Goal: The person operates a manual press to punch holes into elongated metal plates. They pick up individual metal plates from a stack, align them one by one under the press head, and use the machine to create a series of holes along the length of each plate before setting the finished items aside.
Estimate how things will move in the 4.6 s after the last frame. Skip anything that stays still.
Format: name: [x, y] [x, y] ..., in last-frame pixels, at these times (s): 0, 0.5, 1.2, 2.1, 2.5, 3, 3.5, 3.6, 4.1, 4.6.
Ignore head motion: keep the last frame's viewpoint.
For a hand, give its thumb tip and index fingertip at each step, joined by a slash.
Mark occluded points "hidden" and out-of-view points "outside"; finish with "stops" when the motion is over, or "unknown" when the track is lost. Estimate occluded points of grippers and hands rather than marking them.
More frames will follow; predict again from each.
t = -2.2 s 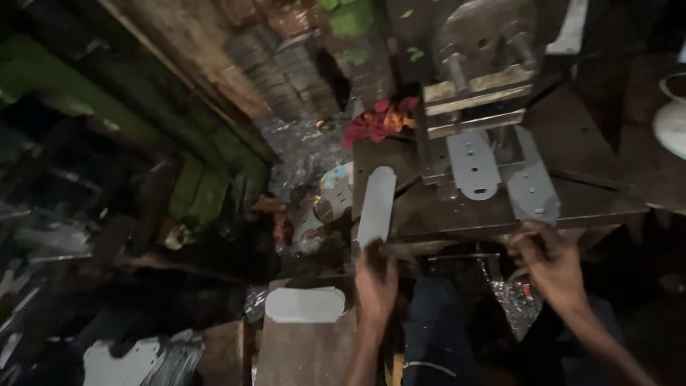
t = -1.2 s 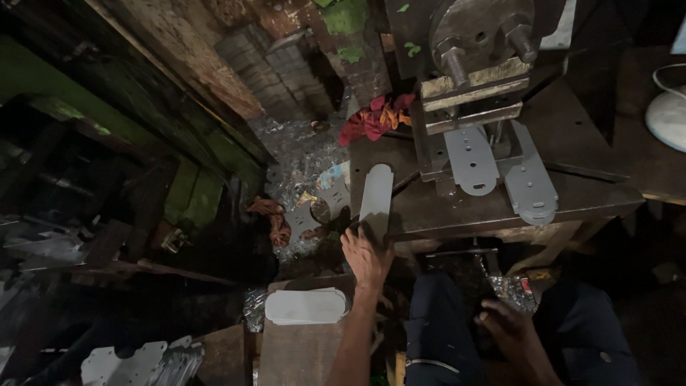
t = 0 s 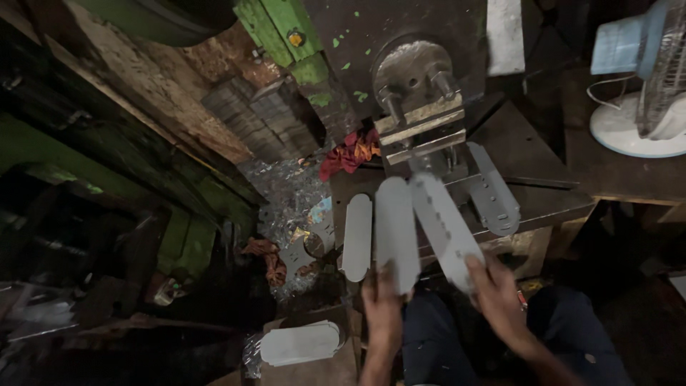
grey elongated metal plate: [446, 232] [489, 312] [505, 309] [526, 190] [483, 192] [496, 190] stops
grey elongated metal plate: [397, 234] [432, 177] [430, 184] [430, 184] [430, 184] [439, 185] [453, 259] [461, 281] [471, 319] [483, 327]
grey elongated metal plate: [357, 237] [357, 237] [357, 237] [357, 237] [357, 237] [357, 237] [352, 231] [353, 229] [383, 230] [436, 182]
left hand: [381, 271]/[374, 266] [431, 198]/[438, 202] [426, 242]/[425, 247] [438, 309]/[441, 300] [392, 307]/[393, 298] [380, 263]/[345, 252] [370, 263]/[347, 255] [356, 264]/[345, 255] [370, 264]/[366, 254] [429, 194]/[441, 205]
right hand: [472, 261]/[467, 264] [526, 343]/[528, 330] [560, 324]/[563, 323] [561, 206]/[572, 189] [499, 211]/[523, 212] [444, 191]/[448, 203] [471, 290]/[472, 290] [480, 309]/[480, 308] [497, 355]/[497, 346] [506, 359]/[506, 341]

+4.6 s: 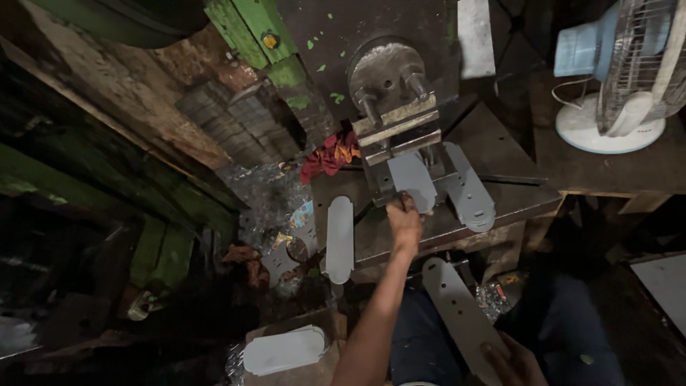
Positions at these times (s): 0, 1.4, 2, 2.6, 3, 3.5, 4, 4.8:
grey elongated metal plate: [465, 318] [406, 283] [408, 178] [414, 178] [413, 180] [413, 180] [413, 180] [471, 292]
grey elongated metal plate: [411, 179] [418, 176] [476, 289] [490, 298] [493, 288] [520, 304] [453, 312] [405, 178]
left hand: [407, 192]/[418, 202] [384, 323]/[387, 317] [406, 197]/[414, 198] [412, 193]/[421, 196] [416, 227]/[417, 229] [418, 271]/[425, 273] [411, 340]/[413, 347] [402, 197]/[410, 198]
right hand: [488, 347]/[487, 330] [438, 183]/[439, 199] [497, 312]/[501, 301] [516, 324]/[523, 320] [531, 313]/[539, 313] [561, 307]/[553, 277] [488, 220]/[489, 227] [496, 323]/[503, 309]

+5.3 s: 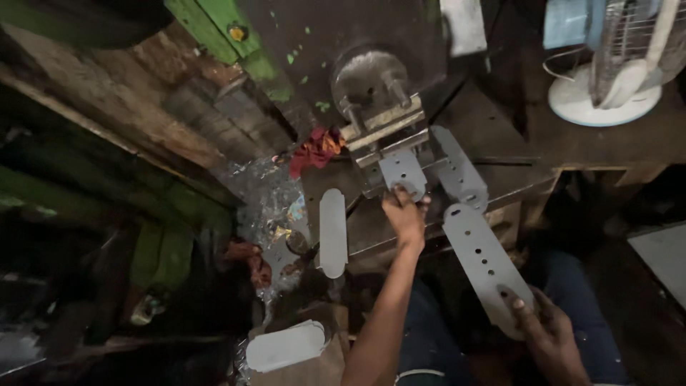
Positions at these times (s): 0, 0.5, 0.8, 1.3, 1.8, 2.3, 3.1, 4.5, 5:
grey elongated metal plate: [488, 270] [496, 200] [456, 169] stops
grey elongated metal plate: [402, 172] [395, 170] [395, 170] [395, 170] [395, 170] [410, 189] [455, 277] [471, 309] [380, 284]
grey elongated metal plate: [332, 233] [332, 233] [332, 233] [317, 227] [315, 249] [370, 209] [392, 167] stops
left hand: [398, 180]/[408, 182] [374, 227]/[377, 219] [348, 248]/[326, 238] [346, 250]/[319, 246] [303, 270]/[311, 280] [361, 245]/[362, 238] [388, 182]/[396, 185] [418, 320]/[413, 310] [361, 336]/[357, 323]
right hand: [517, 292]/[522, 287] [525, 222]/[517, 218] [468, 192]/[481, 200] [475, 327]/[474, 303] [441, 218]/[441, 230] [433, 209]/[429, 220] [480, 295]/[482, 290] [496, 264]/[490, 241] [398, 178]/[399, 192]

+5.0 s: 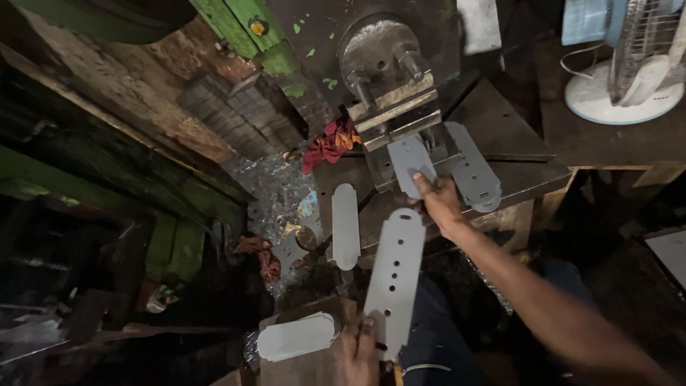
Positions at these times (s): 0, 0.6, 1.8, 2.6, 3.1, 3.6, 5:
grey elongated metal plate: [393, 283] [413, 166] [418, 170] [418, 170] [442, 218] [488, 279] [502, 285]
grey elongated metal plate: [412, 164] [484, 279] [501, 291] [446, 289] [401, 220] [414, 163] [416, 170]
left hand: [373, 334]/[370, 321] [410, 185]/[413, 182] [427, 272]/[427, 263] [419, 338]/[417, 330] [391, 261]/[386, 261] [411, 183]/[421, 185] [412, 184]/[421, 188]
right hand: [416, 176]/[416, 191] [507, 309]/[508, 299] [558, 283]/[560, 264] [474, 175]/[471, 192] [459, 244]/[454, 240] [514, 309]/[516, 302] [528, 332]/[530, 310]

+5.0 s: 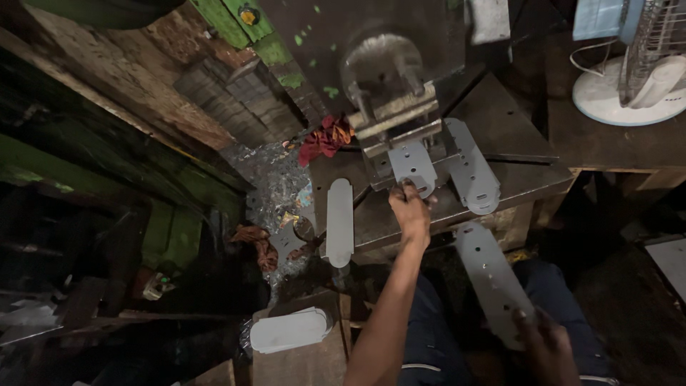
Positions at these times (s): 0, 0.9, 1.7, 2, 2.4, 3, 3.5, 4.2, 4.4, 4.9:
grey elongated metal plate: [494, 284] [523, 243] [515, 191] [494, 160] [469, 175] stops
grey elongated metal plate: [412, 166] [411, 215] [420, 259] [432, 263] [436, 272] [446, 302] [442, 268] [404, 169] [412, 162] [412, 163]
left hand: [407, 180]/[417, 185] [411, 258]/[421, 254] [416, 304]/[424, 306] [424, 308]/[433, 312] [420, 318]/[431, 320] [365, 284]/[403, 276] [453, 322]/[453, 316] [407, 195]/[417, 195] [413, 185]/[417, 186] [413, 183]/[424, 187]
right hand: [518, 331]/[521, 309] [551, 279]/[546, 274] [541, 216]/[528, 218] [522, 173]/[522, 194] [491, 208]/[507, 212] [468, 312]/[465, 271] [467, 289]/[482, 260] [492, 309]/[498, 283] [495, 311]/[499, 287] [490, 320]/[492, 297]

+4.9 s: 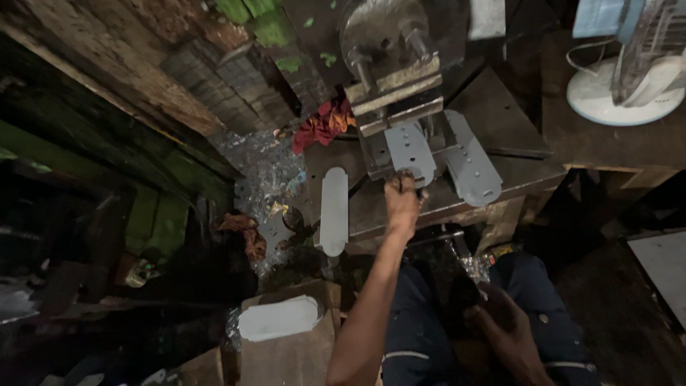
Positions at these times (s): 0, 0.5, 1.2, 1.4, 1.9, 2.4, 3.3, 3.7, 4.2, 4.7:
grey elongated metal plate: [408, 152] [412, 149] [412, 156] [414, 157] [410, 151] [399, 167] [464, 242] [500, 214] [464, 155] [466, 152]
left hand: [409, 173]/[419, 178] [412, 173]/[420, 176] [409, 171]/[418, 179] [409, 170]/[419, 175] [409, 171]/[420, 175] [400, 205]/[408, 208] [465, 293]/[472, 288] [473, 309]/[480, 308] [449, 307]/[456, 306] [414, 285]/[417, 279]
right hand: [477, 310]/[480, 288] [470, 315]/[473, 296] [468, 313]/[469, 295] [465, 313]/[466, 294] [467, 309]/[468, 292] [469, 308]/[470, 290] [486, 266]/[495, 247] [531, 236]/[542, 219] [474, 172]/[491, 147] [477, 172]/[481, 136]

